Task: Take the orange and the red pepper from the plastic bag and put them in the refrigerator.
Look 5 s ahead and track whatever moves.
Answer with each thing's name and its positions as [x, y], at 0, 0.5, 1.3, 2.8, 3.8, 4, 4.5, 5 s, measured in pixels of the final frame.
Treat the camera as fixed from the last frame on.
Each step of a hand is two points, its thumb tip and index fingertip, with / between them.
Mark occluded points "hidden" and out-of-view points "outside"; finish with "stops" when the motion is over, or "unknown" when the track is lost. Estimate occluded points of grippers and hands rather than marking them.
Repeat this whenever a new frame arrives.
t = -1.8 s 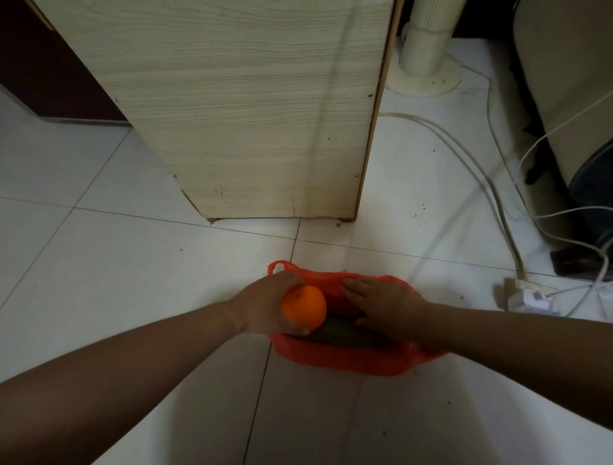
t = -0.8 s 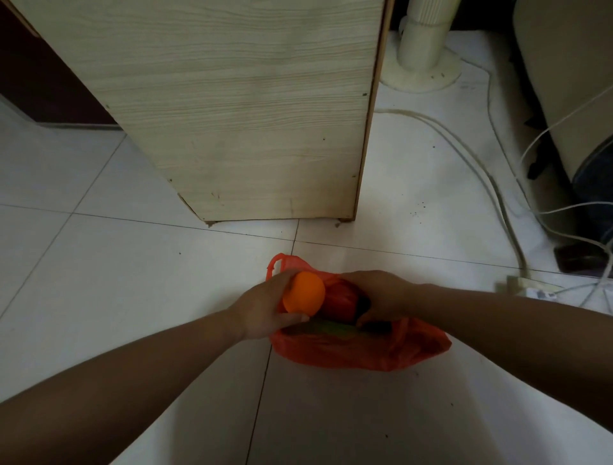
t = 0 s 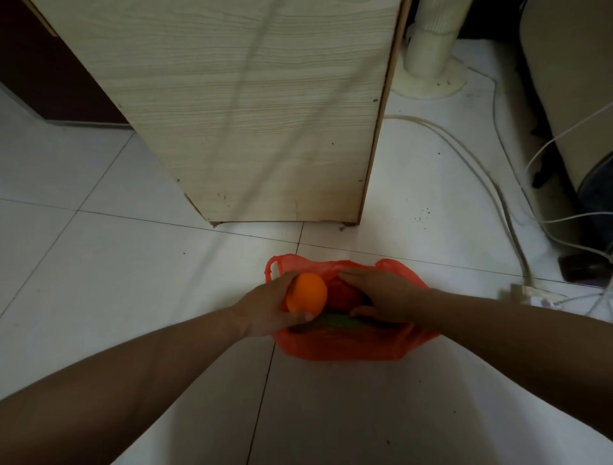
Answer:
orange: [306, 294] [305, 300] [274, 309] [276, 320] [298, 311] [299, 312] [299, 315] [298, 319]
red bell pepper: [343, 295] [343, 295] hidden hidden [340, 297] [342, 297] [342, 302] [338, 309]
left hand: [314, 315]/[307, 267] [314, 320]/[306, 273] [279, 336]/[277, 279] [280, 354]/[282, 288] [302, 337]/[304, 288] [303, 336]/[305, 288] [303, 339]/[303, 291] [302, 342]/[305, 296]
right hand: [346, 311]/[331, 269] [346, 309]/[336, 271] [331, 317]/[318, 295] [345, 318]/[326, 301] [350, 308]/[327, 281] [356, 314]/[331, 276] [359, 313]/[333, 279] [370, 320]/[339, 305]

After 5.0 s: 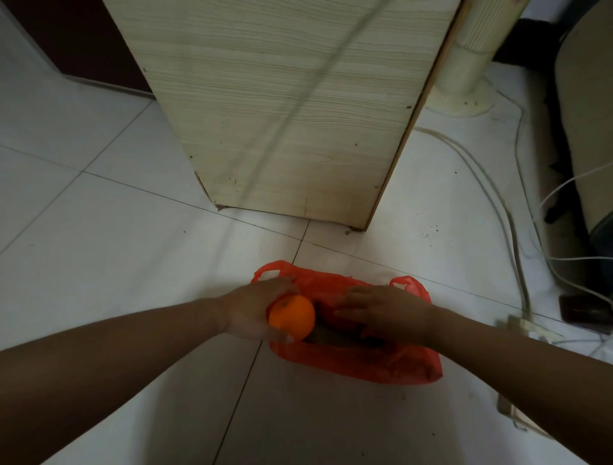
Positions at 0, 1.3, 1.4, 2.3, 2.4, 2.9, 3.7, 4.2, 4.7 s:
orange: [292, 317] [292, 295] [289, 279] [325, 210] [335, 197] hidden hidden hidden hidden
red bell pepper: [335, 314] [345, 303] [349, 293] [402, 197] [441, 167] hidden hidden hidden hidden
red plastic bag: [352, 337] [352, 321] [352, 321] [352, 321] [352, 321] [352, 321] [352, 321] [352, 321] hidden
left hand: [293, 342]/[302, 295] [301, 317]/[302, 267] [298, 302]/[295, 252] [355, 215]/[329, 177] [376, 192]/[336, 152] unknown
right hand: [364, 330]/[335, 310] [355, 327]/[331, 271] [351, 320]/[339, 259] [380, 204]/[395, 157] [421, 167]/[445, 107] unknown

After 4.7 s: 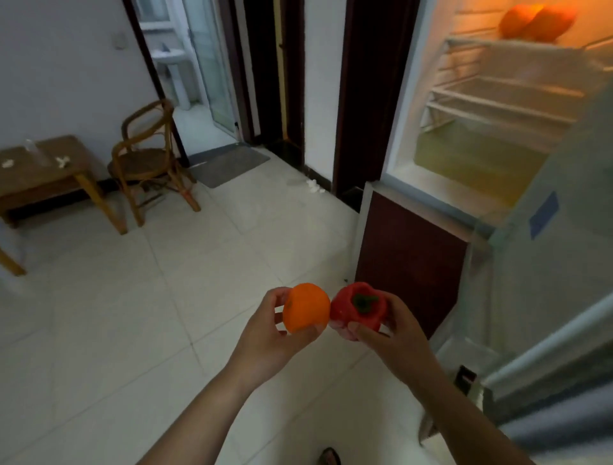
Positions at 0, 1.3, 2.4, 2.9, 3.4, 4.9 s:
orange: [306, 309] [465, 49] [501, 27] stops
red bell pepper: [358, 309] [489, 44] [509, 67] [533, 92] [552, 89] [567, 95]
left hand: [323, 325]/[298, 289] [458, 45]/[462, 23] [491, 35]/[493, 10] [495, 84]/[500, 83] [508, 99]/[515, 103] [499, 100]/[508, 104]
right hand: [348, 330]/[365, 292] [485, 45]/[510, 28] [503, 65]/[531, 60] [527, 92]/[557, 83] [544, 88]/[591, 77] [519, 110]/[552, 97]

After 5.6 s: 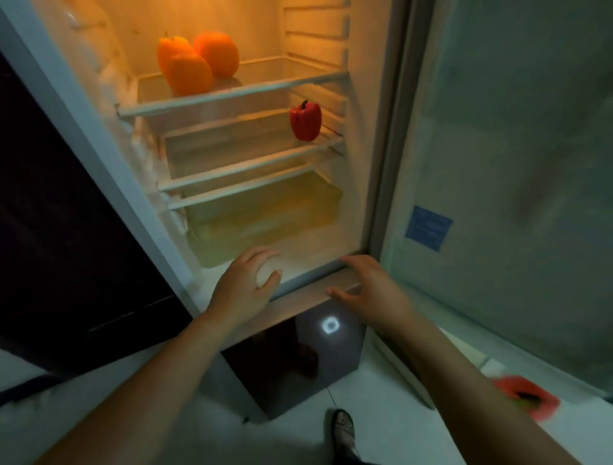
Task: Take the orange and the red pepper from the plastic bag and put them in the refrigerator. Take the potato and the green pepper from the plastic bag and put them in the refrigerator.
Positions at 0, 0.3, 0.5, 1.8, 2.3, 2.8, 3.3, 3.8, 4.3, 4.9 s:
red plastic bag: [527, 397] [527, 397] [527, 397] [527, 397] [527, 397] [527, 397] [528, 400] [550, 412] [553, 415] [550, 421]
green cucumber: hidden [518, 404] [518, 404] [518, 404] [518, 404] [518, 404] [518, 404] [518, 404] [518, 404] [540, 421]
left hand: [280, 269]/[282, 251] [377, 316]/[378, 295] [453, 379]/[445, 350] outside outside [573, 365]/[554, 364] [523, 391]/[493, 383] [540, 408]/[514, 399] [535, 395]/[529, 393] [532, 407]/[510, 399]
right hand: [325, 287]/[337, 253] [412, 365]/[421, 324] [500, 441]/[499, 393] outside outside [597, 366]/[580, 358] [539, 398]/[516, 382] [545, 379]/[529, 362] [556, 390]/[537, 374] [536, 371]/[535, 370]

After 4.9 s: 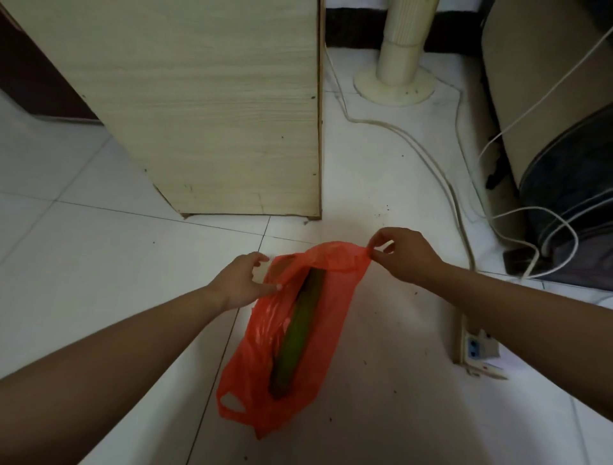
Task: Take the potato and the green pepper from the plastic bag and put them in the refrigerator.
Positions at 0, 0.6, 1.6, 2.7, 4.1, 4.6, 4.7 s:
red plastic bag: [292, 331] [292, 339] [304, 317] [311, 316] [323, 313] [322, 318] [326, 318]
green cucumber: [298, 331] [298, 327] [301, 316] [293, 303] stops
left hand: [283, 288]/[270, 258] [313, 269]/[314, 245] [259, 299]/[256, 267] [272, 282]/[269, 286] [295, 311]/[295, 276] [276, 296]/[280, 277] [274, 315]/[282, 293]
right hand: [366, 251]/[368, 250] [326, 258]/[325, 242] [338, 291]/[344, 272] [322, 291]/[315, 263] [305, 299]/[297, 269] [311, 306]/[296, 282] [306, 311]/[291, 289]

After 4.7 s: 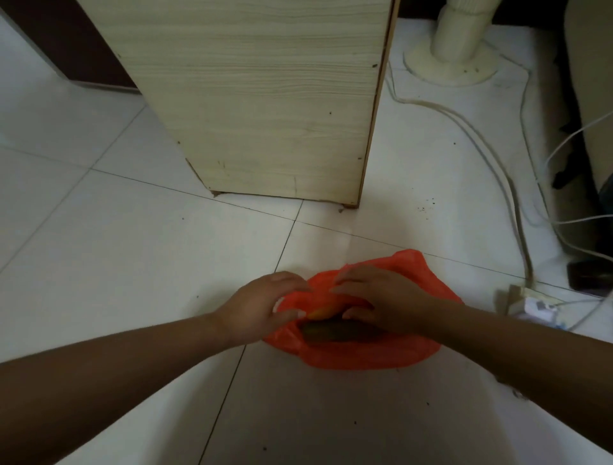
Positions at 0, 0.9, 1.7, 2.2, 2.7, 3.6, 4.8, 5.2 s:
red plastic bag: [362, 318] [379, 312] [367, 299] [370, 299] [362, 293] [365, 287] [352, 280] [353, 273]
yellow potato: [321, 313] [343, 285] [363, 272] [333, 254] [265, 299] [285, 354] stops
green pepper: hidden hidden hidden hidden hidden [397, 293] [380, 292] [379, 282]
left hand: [307, 310]/[316, 287] [342, 313]/[337, 266] [341, 260]/[334, 236] [340, 256]/[329, 224] [277, 323]/[268, 282] [264, 279]/[250, 259] [380, 302]/[385, 266] [375, 307]/[378, 254]
right hand: [341, 310]/[326, 283] [358, 300]/[347, 268] [359, 293]/[353, 240] [348, 273]/[352, 222] [350, 272]/[348, 238] [391, 273]/[387, 244] [389, 291]/[390, 265] [385, 293]/[384, 254]

